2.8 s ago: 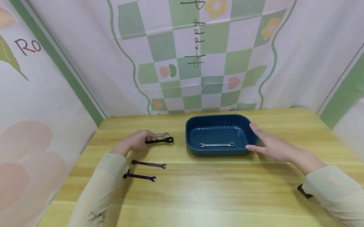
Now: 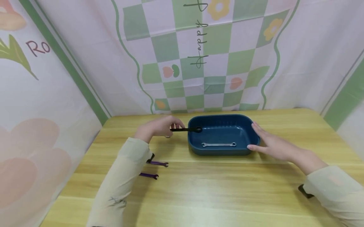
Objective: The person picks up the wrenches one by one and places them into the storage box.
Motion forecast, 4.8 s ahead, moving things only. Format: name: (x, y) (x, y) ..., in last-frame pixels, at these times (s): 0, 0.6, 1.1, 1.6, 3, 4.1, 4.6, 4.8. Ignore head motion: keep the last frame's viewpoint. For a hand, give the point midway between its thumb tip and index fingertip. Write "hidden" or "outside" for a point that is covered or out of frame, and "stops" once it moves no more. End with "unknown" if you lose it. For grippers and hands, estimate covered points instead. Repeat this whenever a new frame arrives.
black combination wrench: (179, 130) (188, 130) (193, 130) (198, 129) (217, 129) (223, 132) stops
left hand: (185, 131) (194, 131) (198, 130) (203, 130) (221, 130) (229, 132) stops

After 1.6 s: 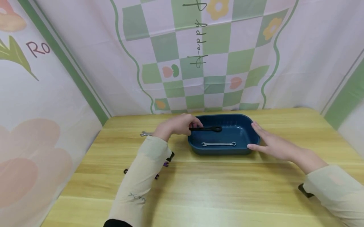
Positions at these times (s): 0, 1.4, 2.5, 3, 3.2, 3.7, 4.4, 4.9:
black combination wrench: (198, 129) (217, 128) (223, 131) (224, 132) (224, 133) (222, 135) (222, 137) (221, 139)
left hand: (203, 130) (221, 129) (229, 132) (231, 133) (231, 134) (230, 136) (229, 138) (229, 140)

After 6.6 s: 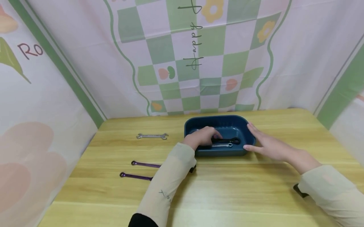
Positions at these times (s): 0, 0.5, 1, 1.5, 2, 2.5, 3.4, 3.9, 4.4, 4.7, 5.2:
left hand: (224, 141) (224, 140) (224, 140) (223, 140) (223, 139) (225, 137) (224, 129) (219, 126) (209, 125) (203, 125) (194, 126)

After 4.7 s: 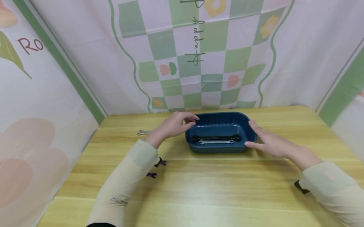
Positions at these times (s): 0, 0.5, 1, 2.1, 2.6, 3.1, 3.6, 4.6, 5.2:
left hand: (205, 122) (196, 123) (187, 124) (177, 130) (173, 130) (172, 131) (169, 133) (169, 133) (166, 134)

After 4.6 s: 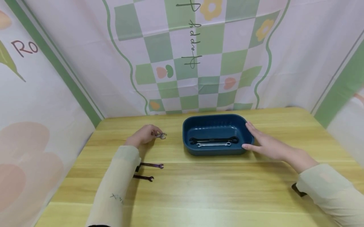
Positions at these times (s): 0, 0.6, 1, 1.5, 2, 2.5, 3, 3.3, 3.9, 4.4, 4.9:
left hand: (167, 136) (164, 137) (161, 137) (161, 138) stops

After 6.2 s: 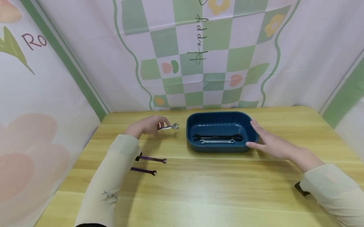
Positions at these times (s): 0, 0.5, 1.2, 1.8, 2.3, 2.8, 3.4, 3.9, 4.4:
silver double open-end wrench: (164, 128) (168, 127) (179, 124) (189, 123) (196, 124) (203, 126) (209, 125) (216, 125) (221, 126)
left hand: (170, 131) (174, 129) (185, 126) (194, 125) (200, 125) (207, 126) (214, 127) (221, 127) (224, 127)

